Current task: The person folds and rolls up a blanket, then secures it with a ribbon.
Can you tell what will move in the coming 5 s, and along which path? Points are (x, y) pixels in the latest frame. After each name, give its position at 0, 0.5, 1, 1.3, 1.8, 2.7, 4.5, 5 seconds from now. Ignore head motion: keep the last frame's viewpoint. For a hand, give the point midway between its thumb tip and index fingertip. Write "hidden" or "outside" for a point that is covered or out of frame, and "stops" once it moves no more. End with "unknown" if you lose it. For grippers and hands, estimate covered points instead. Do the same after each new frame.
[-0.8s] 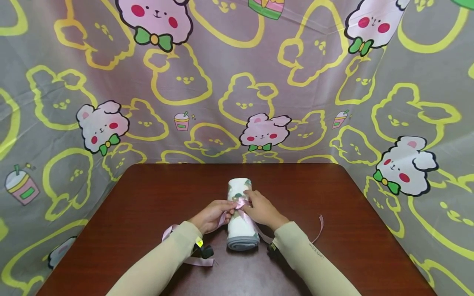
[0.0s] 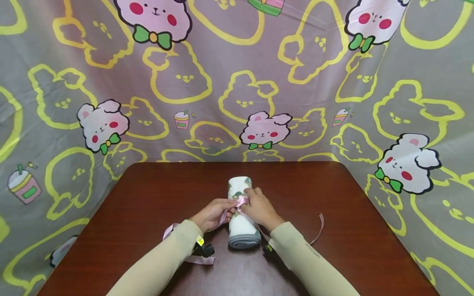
left hand: (237, 206) (237, 206) (237, 205) (237, 206) (237, 206) (238, 207) (215, 207) (210, 208)
right hand: (243, 199) (241, 199) (237, 200) (237, 196) (237, 199) (244, 186) (314, 194) (253, 192)

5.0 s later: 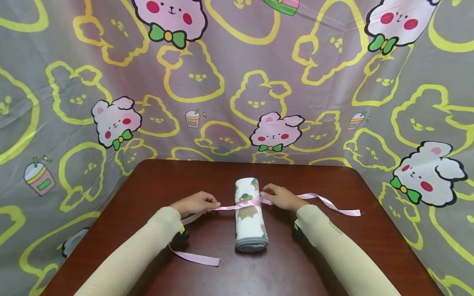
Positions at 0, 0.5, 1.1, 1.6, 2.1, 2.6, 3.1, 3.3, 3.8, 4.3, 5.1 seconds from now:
left hand: (218, 209) (208, 204) (201, 213) (195, 217) (198, 210) (229, 204) (227, 208) (226, 208) (232, 195) (241, 194) (246, 192)
right hand: (262, 195) (275, 201) (284, 200) (295, 200) (284, 204) (265, 199) (270, 204) (272, 198) stops

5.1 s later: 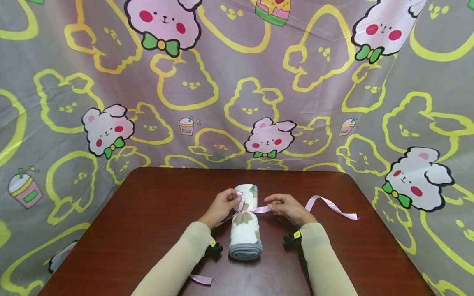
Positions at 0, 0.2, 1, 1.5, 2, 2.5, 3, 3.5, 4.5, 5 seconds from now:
left hand: (241, 199) (241, 198) (244, 203) (247, 203) (247, 203) (249, 204) (249, 204) (249, 205) (247, 208) (245, 210)
right hand: (267, 205) (267, 205) (286, 204) (315, 211) (328, 196) (321, 163) (306, 137) (272, 129) (194, 165) (195, 178)

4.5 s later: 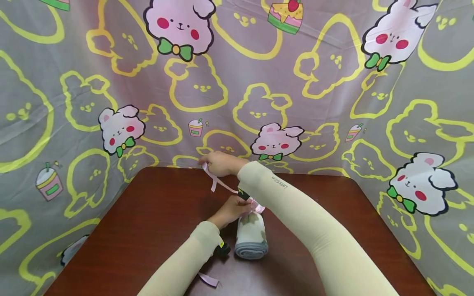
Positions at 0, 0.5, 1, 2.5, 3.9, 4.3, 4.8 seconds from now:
pink satin ribbon: (256, 208) (257, 209) (256, 207) (251, 206) (247, 204) stops
left hand: (253, 208) (252, 210) (254, 206) (253, 208) (238, 202) (238, 205) (236, 206)
right hand: (203, 165) (204, 178) (238, 175) (254, 201) (251, 208) stops

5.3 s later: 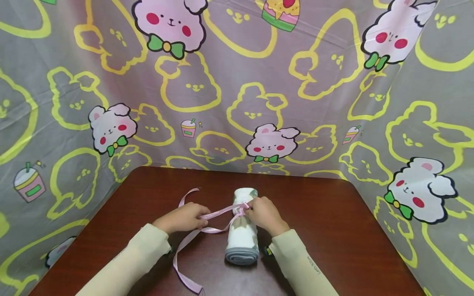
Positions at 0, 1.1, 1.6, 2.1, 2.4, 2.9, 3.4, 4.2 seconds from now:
left hand: (207, 222) (135, 215) (118, 209) (144, 191) (175, 188) (241, 216) (262, 270) (239, 206)

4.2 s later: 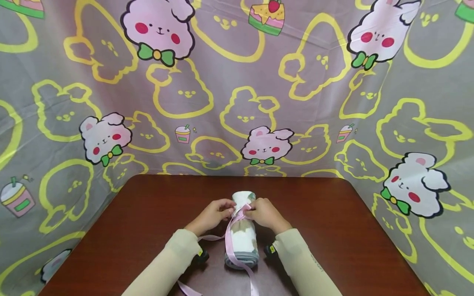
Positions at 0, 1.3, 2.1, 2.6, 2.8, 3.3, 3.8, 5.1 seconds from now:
right hand: (247, 216) (240, 210) (235, 248) (267, 232) (286, 235) (319, 247) (256, 218) (244, 212)

